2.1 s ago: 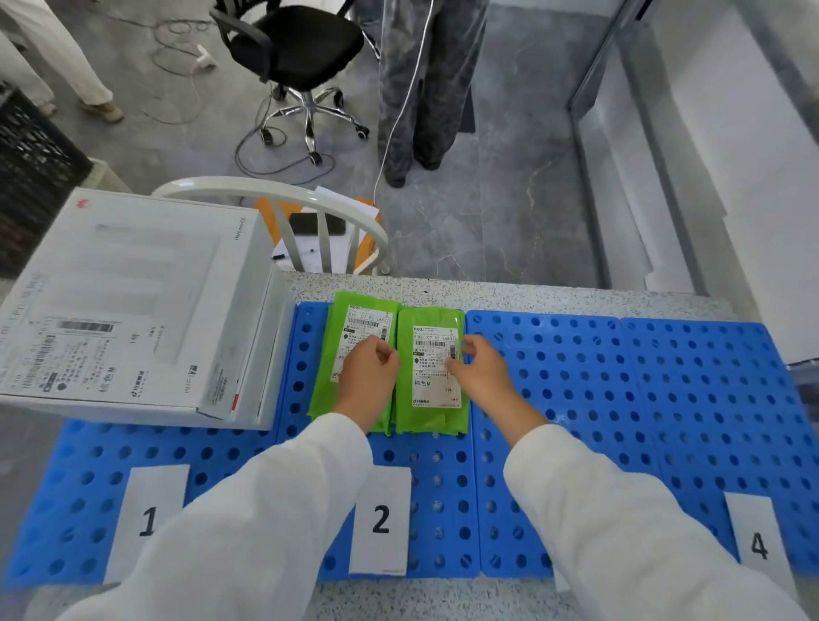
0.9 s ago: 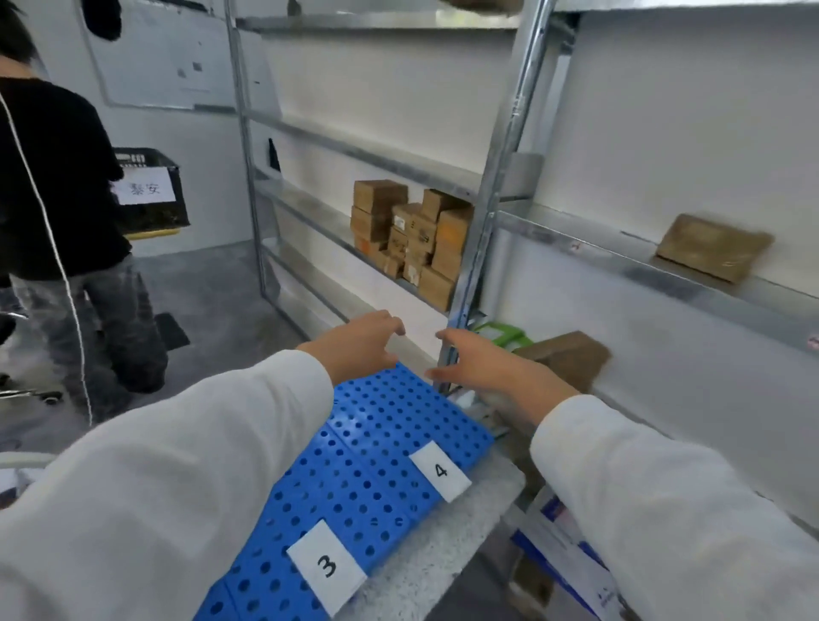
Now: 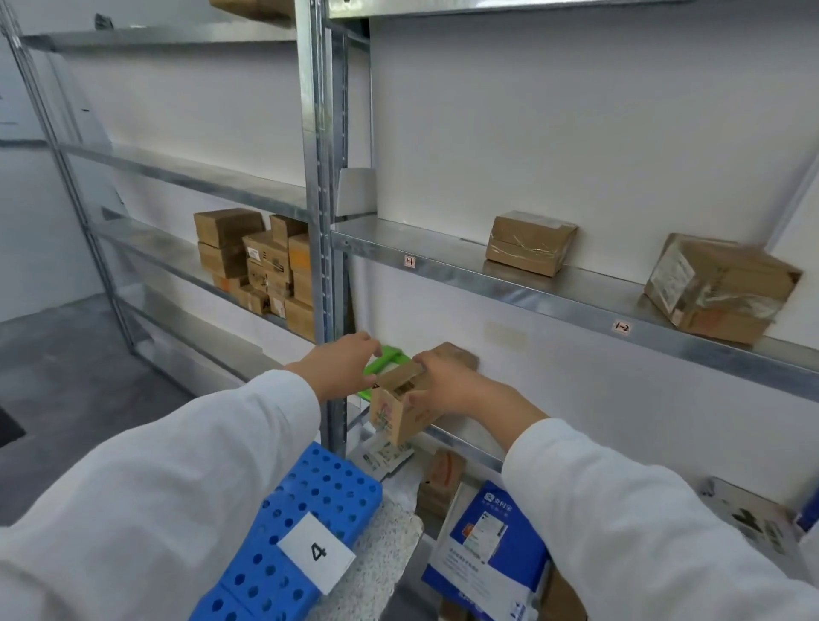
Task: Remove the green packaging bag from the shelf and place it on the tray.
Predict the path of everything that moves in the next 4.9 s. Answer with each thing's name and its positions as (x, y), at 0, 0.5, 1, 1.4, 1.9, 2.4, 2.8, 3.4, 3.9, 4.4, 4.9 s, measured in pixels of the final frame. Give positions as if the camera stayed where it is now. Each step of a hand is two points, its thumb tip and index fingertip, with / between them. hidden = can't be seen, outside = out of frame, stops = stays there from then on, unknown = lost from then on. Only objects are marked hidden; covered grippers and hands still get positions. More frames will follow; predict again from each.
green packaging bags with white labels: (383, 365) (383, 365) (370, 373) (373, 385) (384, 390) (376, 380) (371, 342) (334, 345) (268, 489) outside outside
left hand: (381, 374)/(383, 349) (366, 341)/(371, 327) (362, 344)/(363, 336) (358, 361)/(351, 354) (377, 368)/(361, 365) (359, 358)/(360, 361) (350, 327)/(354, 339) (303, 344)/(309, 333) (235, 520)/(217, 495) outside outside
right hand: (401, 395)/(408, 363) (387, 347)/(394, 332) (376, 348)/(381, 346) (375, 371)/(379, 379) (376, 371)/(383, 375) (387, 364)/(383, 368) (389, 330)/(388, 335) (356, 331)/(347, 339) (302, 470)/(286, 459) outside outside

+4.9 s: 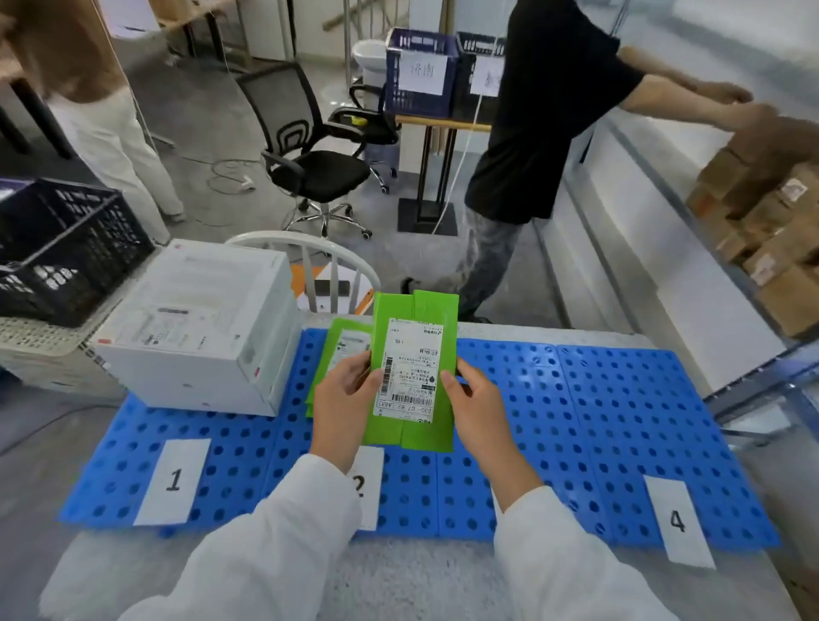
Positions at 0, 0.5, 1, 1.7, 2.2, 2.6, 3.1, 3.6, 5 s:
green packaging bags with white labels: (412, 370) (343, 346) (337, 345) (334, 350) (343, 373) hidden hidden hidden hidden
left hand: (380, 373)/(377, 353) (326, 355)/(325, 342) (320, 348)/(321, 337) (315, 349)/(323, 333) (448, 331)/(467, 317) outside unknown
right hand: (442, 369)/(441, 351) (375, 349)/(388, 340) (363, 353)/(378, 350) (367, 356)/(379, 341) (476, 329)/(484, 310) outside unknown

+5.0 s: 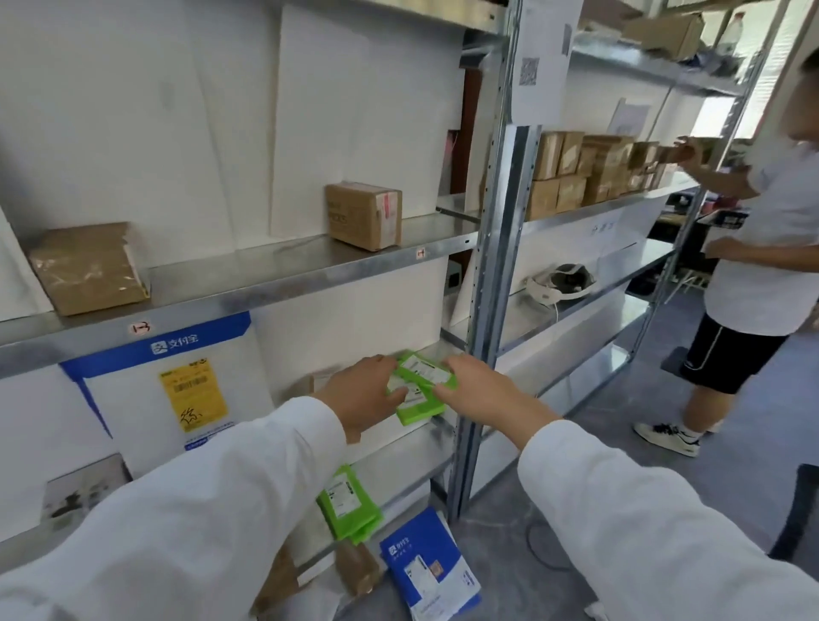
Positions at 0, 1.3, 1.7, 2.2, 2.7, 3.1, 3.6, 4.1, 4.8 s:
green packaging bags with white labels: (420, 387) (420, 387) (419, 384) (413, 388) (413, 390) (413, 369) (406, 422) (365, 600) hidden
left hand: (405, 386)/(399, 365) (410, 353)/(395, 356) (404, 368)/(391, 380) (399, 389)/(390, 392) (397, 384)/(399, 395) (400, 365)/(407, 366) (398, 427)/(394, 416) outside unknown
right hand: (430, 384)/(438, 368) (436, 345)/(437, 335) (436, 370)/(441, 363) (415, 374)/(430, 367) (414, 378)/(427, 378) (421, 358)/(422, 363) (426, 405)/(410, 398) (383, 554)/(356, 547) unknown

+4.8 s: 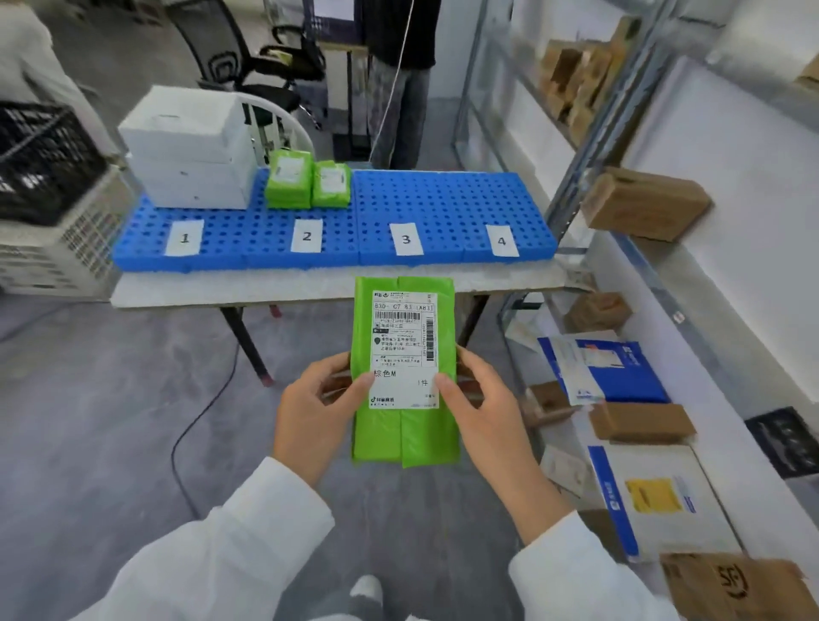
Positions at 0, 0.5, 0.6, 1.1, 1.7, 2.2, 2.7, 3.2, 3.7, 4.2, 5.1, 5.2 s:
green packaging bags with white labels: (404, 369) (341, 288) (338, 268) (367, 165) (347, 131) (324, 109) (321, 131) (324, 145) (322, 138) (322, 138) hidden hidden
left hand: (371, 376)/(366, 356) (313, 303)/(307, 289) (312, 281)/(305, 268) (343, 183)/(336, 176) (329, 154)/(324, 149) (314, 129)/(308, 135) (312, 150)/(312, 152) (317, 168)/(314, 169) (313, 163)/(310, 160) (363, 120)/(363, 119) (590, 207)/(604, 198) (610, 233)/(630, 224)
right hand: (438, 376)/(446, 344) (372, 295)/(377, 271) (367, 273)/(373, 253) (386, 180)/(390, 169) (365, 151)/(367, 142) (343, 129)/(346, 127) (340, 151)/(347, 153) (340, 169)/(344, 172) (341, 161)/(355, 165) (378, 130)/(391, 131) (580, 231)/(610, 237) (598, 258)/(637, 266)

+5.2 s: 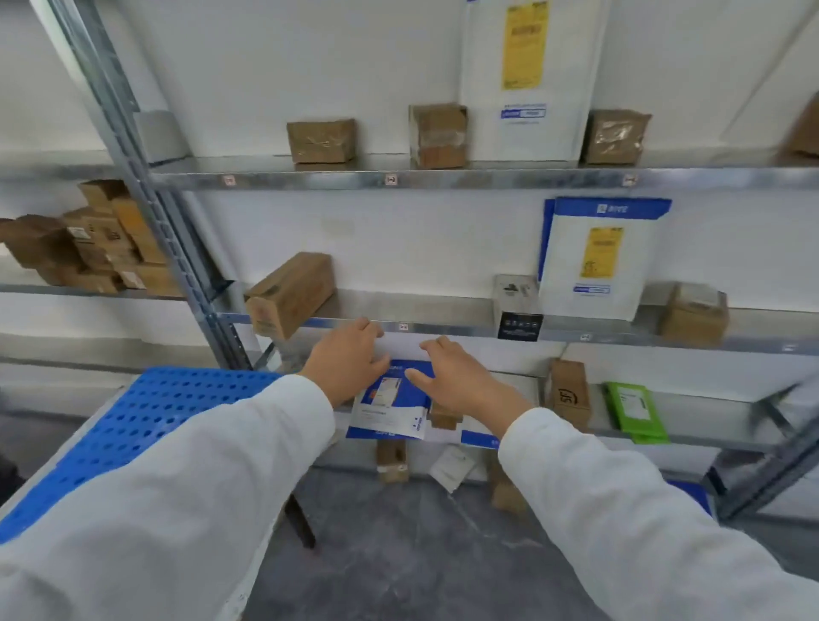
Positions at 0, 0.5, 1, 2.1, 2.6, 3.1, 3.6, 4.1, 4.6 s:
green packaging bags with white labels: (635, 411) (635, 411) (635, 411) (635, 411) (635, 411) (636, 415) (639, 419) (678, 407) (730, 393)
left hand: (391, 347)/(384, 326) (533, 328)/(528, 310) (592, 309)/(592, 298) (682, 367)/(669, 362) (645, 408)/(634, 404) (624, 412)/(618, 412) (621, 423)/(630, 425) (659, 404)/(662, 409) (709, 402)/(702, 398)
right hand: (406, 369)/(420, 343) (531, 346)/(546, 333) (591, 322)/(613, 315) (708, 373)/(715, 368) (670, 405)/(675, 402) (648, 416)/(650, 417) (659, 424)/(655, 426) (698, 420)/(695, 415) (766, 410)/(757, 396)

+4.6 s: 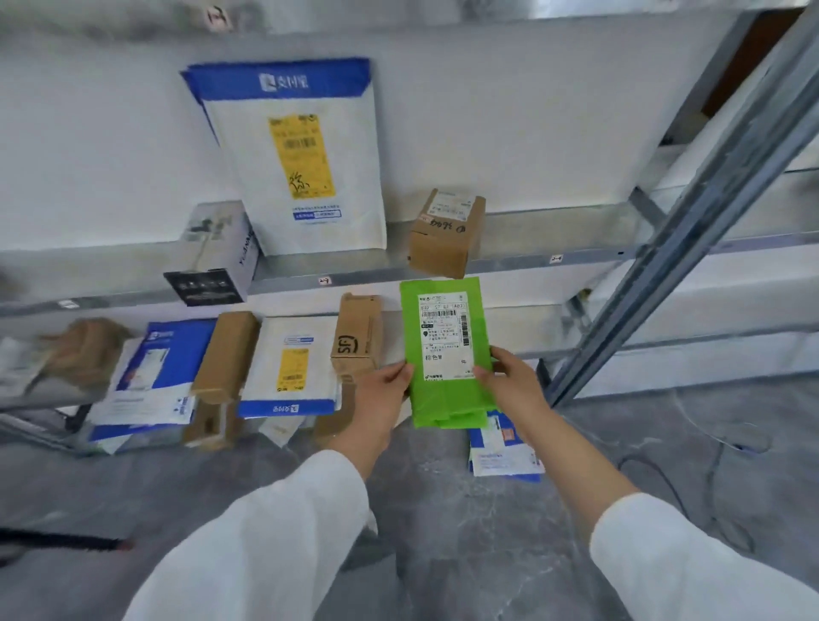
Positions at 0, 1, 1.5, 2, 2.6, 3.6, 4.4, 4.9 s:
green packaging bags with white labels: (447, 350) outside outside hidden hidden hidden hidden hidden
left hand: (411, 371)/(413, 361) outside unknown
right hand: (476, 369)/(477, 347) outside outside unknown

